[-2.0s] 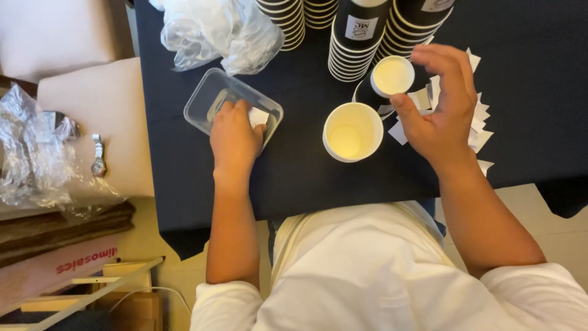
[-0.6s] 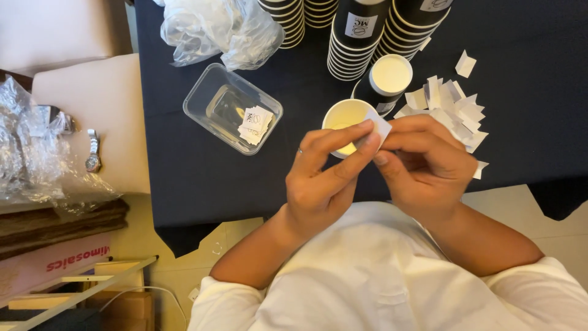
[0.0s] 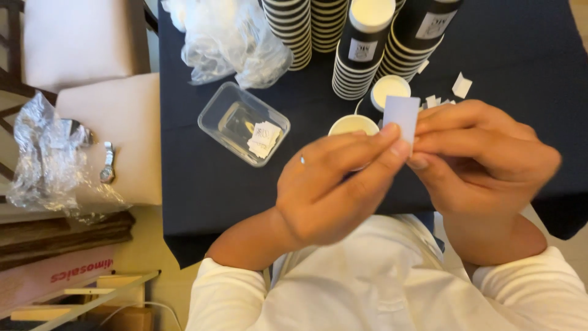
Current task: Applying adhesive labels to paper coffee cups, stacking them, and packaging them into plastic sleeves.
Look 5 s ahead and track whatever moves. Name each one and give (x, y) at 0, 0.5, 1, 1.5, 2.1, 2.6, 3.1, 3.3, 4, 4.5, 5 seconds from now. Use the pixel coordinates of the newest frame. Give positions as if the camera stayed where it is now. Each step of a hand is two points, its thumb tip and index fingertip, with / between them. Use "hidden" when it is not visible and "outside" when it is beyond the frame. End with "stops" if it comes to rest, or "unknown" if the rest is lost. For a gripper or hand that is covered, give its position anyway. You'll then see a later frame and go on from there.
white logo sticker label: (401, 120) (404, 115) (398, 99) (391, 87) (391, 84) (394, 72) (394, 67) (387, 66) (391, 60) (386, 88) (377, 118)
left hand: (393, 157)/(400, 144) (397, 148)/(406, 146) (395, 130)/(400, 124) (388, 116)/(392, 111) (386, 111)/(392, 106) (395, 111)/(401, 100) (395, 99)/(382, 82) (381, 90)/(378, 82) (384, 91)/(381, 75) (381, 90)/(378, 80) (371, 123)/(352, 104)
right hand: (403, 151)/(413, 144) (415, 153)/(418, 135) (413, 142)/(411, 125) (405, 122)/(406, 111) (407, 120)/(407, 109) (403, 98)/(409, 96) (403, 79)/(401, 88) (403, 80)/(404, 88) (403, 60)/(410, 73) (404, 83)/(414, 87) (391, 117)/(413, 79)

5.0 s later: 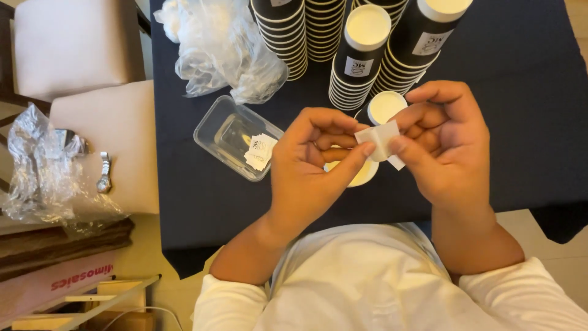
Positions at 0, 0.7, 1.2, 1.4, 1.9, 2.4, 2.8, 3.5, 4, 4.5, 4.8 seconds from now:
stack of black paper cups: (355, 171) (355, 171) (355, 171) (355, 171) (355, 171) (349, 149) (344, 118) (342, 111) (351, 107) (353, 107) (370, 126)
black paper cup: hidden hidden hidden hidden hidden (342, 181) (344, 151) (343, 142) (351, 145) (353, 147) (368, 166)
black paper cup: hidden hidden hidden hidden hidden (343, 166) (340, 114) (344, 105) (351, 109) (351, 109) (367, 136)
white logo sticker label: (378, 141) (363, 163) (363, 173) (361, 175) (389, 176) (386, 177) (367, 162) (355, 146) (364, 150) (363, 150) (380, 170)
left hand: (372, 147)/(352, 127) (357, 169)/(354, 157) (359, 174)/(359, 176) (353, 174)/(355, 173) (367, 200)/(318, 122) (364, 191)/(339, 140) (340, 137)/(342, 129) (345, 129)/(349, 125) (354, 133)/(352, 123) (350, 141)/(353, 117) (376, 167)/(354, 117)
right hand: (392, 139)/(414, 100) (369, 172)/(390, 135) (371, 170)/(404, 153) (376, 193)/(383, 149) (395, 175)/(379, 160) (386, 173)/(382, 165) (369, 158)/(373, 140) (363, 143)/(372, 130) (376, 147)/(382, 125) (418, 149)/(422, 138) (391, 162)/(383, 112)

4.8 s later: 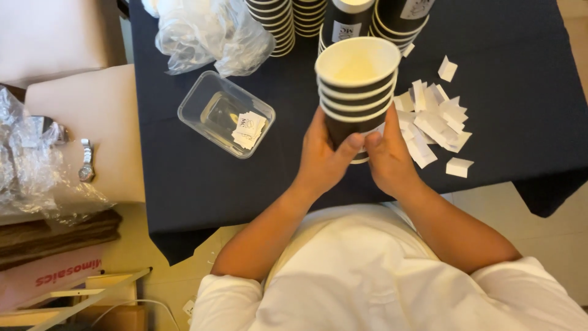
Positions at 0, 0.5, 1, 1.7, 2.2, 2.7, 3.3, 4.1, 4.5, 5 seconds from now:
stack of black paper cups: (356, 78) (327, 122) (310, 121) (326, 131) stops
black paper cup: (356, 134) (371, 134) (368, 135) (412, 56) (371, 84) stops
black paper cup: (356, 106) (342, 117) (328, 128) hidden hidden hidden hidden hidden hidden hidden
white logo sticker label: (369, 138) (368, 144) (366, 151) (397, 81) (369, 105) stops
white logo sticker label: hidden hidden hidden hidden hidden (232, 108) (355, 119) (360, 140) stops
left hand: (364, 136)/(342, 90) (371, 167)/(313, 91) (328, 137)/(308, 96) (348, 160)/(320, 115) (254, 127)/(242, 112) (232, 106)/(232, 113) (361, 143)/(359, 134) (363, 170)/(370, 163) stops
right hand: (380, 129)/(371, 81) (376, 145)/(352, 103) (376, 162)/(390, 117) (404, 85)/outside (372, 114)/(385, 44) (393, 93)/(420, 56) (365, 135)/(370, 132) (379, 159)/(381, 155) stops

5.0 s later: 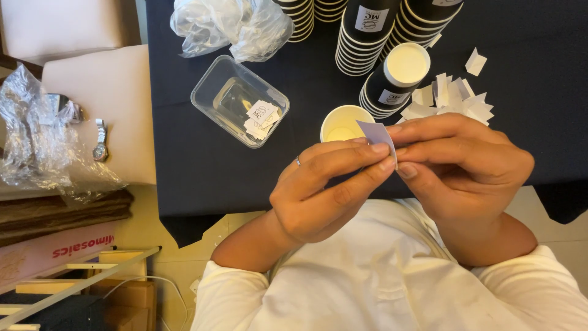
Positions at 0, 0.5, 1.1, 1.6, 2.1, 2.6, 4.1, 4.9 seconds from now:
white logo sticker label: (378, 137) (379, 129) (361, 121) (368, 119) (369, 128) (375, 122) (380, 133) (396, 105)
left hand: (385, 169)/(389, 163) (387, 166)/(376, 144) (386, 159)/(369, 139) (363, 133)/(365, 134) (355, 138)/(355, 136) (366, 143)/(362, 143) (366, 125)/(370, 125) (365, 165)/(326, 108)
right hand: (397, 159)/(401, 154) (386, 148)/(391, 148) (375, 142)/(383, 141) (385, 133)/(388, 137) (405, 135)/(388, 104) (383, 120)/(386, 116) (363, 136)/(396, 83) (400, 103)/(394, 104)

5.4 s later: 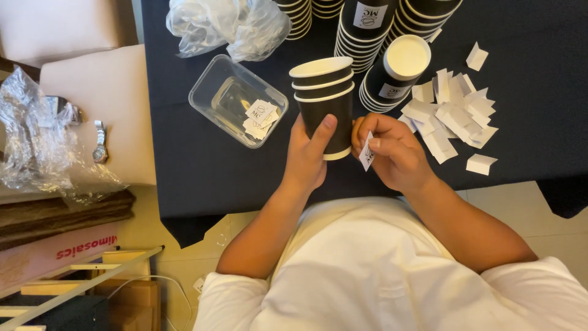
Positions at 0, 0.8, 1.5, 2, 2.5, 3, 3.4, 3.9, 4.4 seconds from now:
stack of black paper cups: (322, 85) (345, 76) (341, 75) (348, 77) (363, 82) (362, 82) (366, 84) (350, 79) (352, 87)
black paper cup: (329, 126) (346, 121) (342, 121) (347, 124) (356, 128) (354, 129) (357, 131) (349, 129) (355, 137)
white logo sticker label: (367, 151) (358, 133) (359, 123) (363, 124) (367, 134) (371, 131) (376, 134) (360, 131) (360, 139)
left hand: (335, 115)/(334, 100) (338, 113)/(351, 105) (352, 115)/(345, 96) (354, 116)/(350, 98) (366, 123)/(361, 102) (374, 126)/(351, 94) (372, 128)/(355, 98) (347, 124)/(356, 105) (349, 130)/(348, 95)
right hand: (369, 144)/(364, 146) (364, 129)/(364, 130) (366, 118)/(366, 115) (381, 122)/(377, 114) (379, 141)/(379, 126) (373, 142)/(383, 127) (382, 142)/(399, 116) (405, 128)/(402, 114) (381, 123)/(364, 87)

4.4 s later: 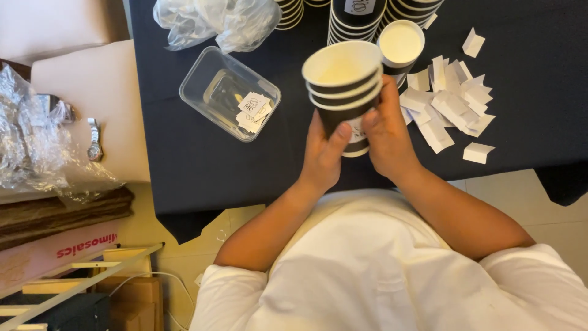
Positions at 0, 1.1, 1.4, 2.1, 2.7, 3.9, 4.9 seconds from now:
stack of black paper cups: (343, 75) (277, 94) (337, 123) stops
black paper cup: (349, 129) (384, 112) (469, 32) (391, 56) stops
white logo sticker label: (355, 131) (422, 84) (444, 69) (391, 82) stops
white logo sticker label: hidden hidden hidden hidden (323, 114) (374, 113) (372, 113)
left hand: (343, 122)/(342, 86) (255, 91)/(235, 74) (359, 149)/(332, 94) (249, 105)/(242, 86) (327, 114)/(313, 97) (363, 136)/(369, 128) (368, 136)/(370, 125)
right hand: (375, 113)/(358, 77) (369, 148)/(415, 85) (473, 51)/outside (400, 76)/(431, 35) (348, 136)/(357, 113) (375, 130)/(380, 126) (377, 132)/(378, 129)

